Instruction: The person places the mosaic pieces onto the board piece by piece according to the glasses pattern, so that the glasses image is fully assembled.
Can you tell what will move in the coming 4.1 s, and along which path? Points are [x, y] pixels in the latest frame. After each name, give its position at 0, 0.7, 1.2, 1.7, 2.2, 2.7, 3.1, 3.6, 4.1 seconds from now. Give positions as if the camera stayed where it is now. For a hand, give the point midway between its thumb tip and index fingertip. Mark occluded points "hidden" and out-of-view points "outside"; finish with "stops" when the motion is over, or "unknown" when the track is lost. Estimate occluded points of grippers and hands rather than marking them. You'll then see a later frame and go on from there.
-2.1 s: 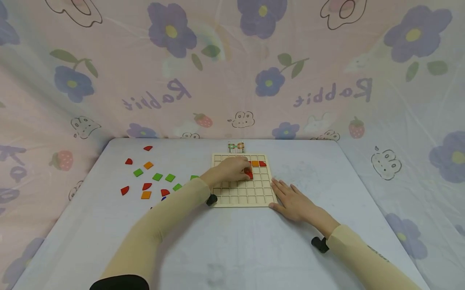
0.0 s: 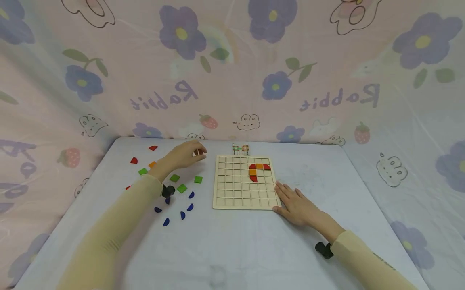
orange square piece: [153, 164] [153, 164] [153, 164] [153, 165] [160, 162] [182, 159] [205, 161] [231, 168] [254, 174]
left hand: [207, 156] [162, 160] [151, 166] [151, 167] [160, 164] [182, 161] [205, 164] [233, 171] [255, 177]

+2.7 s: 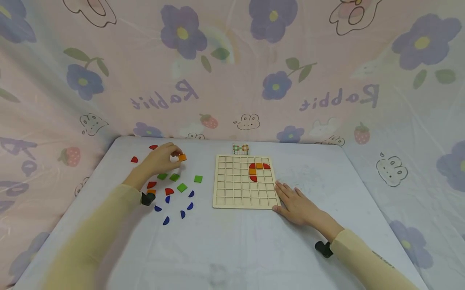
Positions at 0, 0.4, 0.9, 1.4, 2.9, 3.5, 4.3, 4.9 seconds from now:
orange square piece: [182, 158] [205, 161] [231, 167] [254, 174] [261, 179] stops
left hand: [182, 160] [205, 163] [233, 170] [255, 176] [264, 180] [249, 171] [178, 156] [140, 159]

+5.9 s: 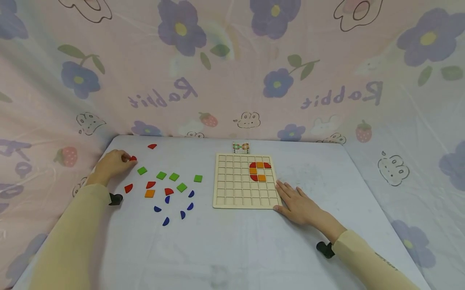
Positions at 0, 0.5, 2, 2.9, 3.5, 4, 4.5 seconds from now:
red quarter-circle piece: [133, 159] [134, 159] [211, 148] [254, 160] [269, 174] [270, 177] [270, 178]
left hand: [131, 162] [132, 161] [211, 152] [255, 164] [271, 176] stops

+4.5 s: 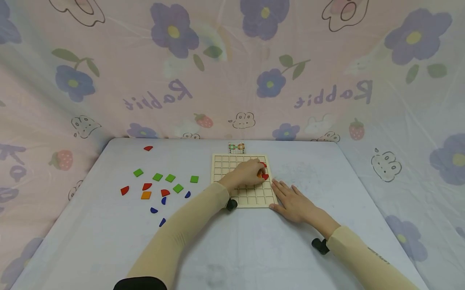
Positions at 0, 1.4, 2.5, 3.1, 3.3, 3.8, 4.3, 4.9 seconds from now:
orange square piece: [146, 195] hidden [146, 195] [146, 194] [150, 192] [173, 184] [205, 178] [236, 174]
left hand: [266, 178] [195, 156] [145, 197] [144, 197] [149, 195] [172, 188] [204, 181] [237, 176]

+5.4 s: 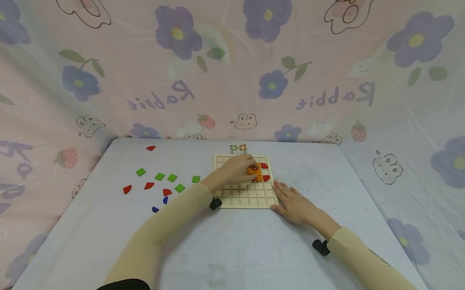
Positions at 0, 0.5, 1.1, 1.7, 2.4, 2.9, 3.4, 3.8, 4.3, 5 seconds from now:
orange square piece: [257, 172] [266, 170] stops
blue semicircle piece: [189, 194] [189, 194] [189, 194] [189, 194] [189, 194] [189, 194] [189, 194] [189, 194] [190, 193] [200, 190]
left hand: [259, 174] [269, 171] [268, 172] [268, 173] [261, 164] [226, 160] [195, 179] [189, 193] [190, 197] [201, 194]

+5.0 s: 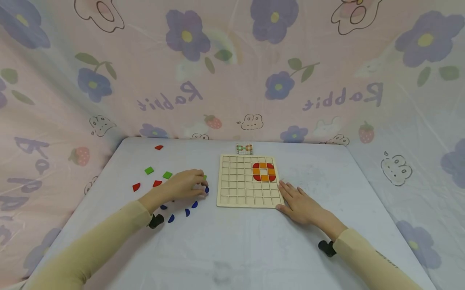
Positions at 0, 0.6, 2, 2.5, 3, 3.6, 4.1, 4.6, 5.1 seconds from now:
blue semicircle piece: [207, 189] [239, 185] [273, 184] stops
left hand: [208, 193] [240, 188] [275, 187] [275, 187] [275, 187] [268, 176] [228, 176] [200, 195] [196, 208]

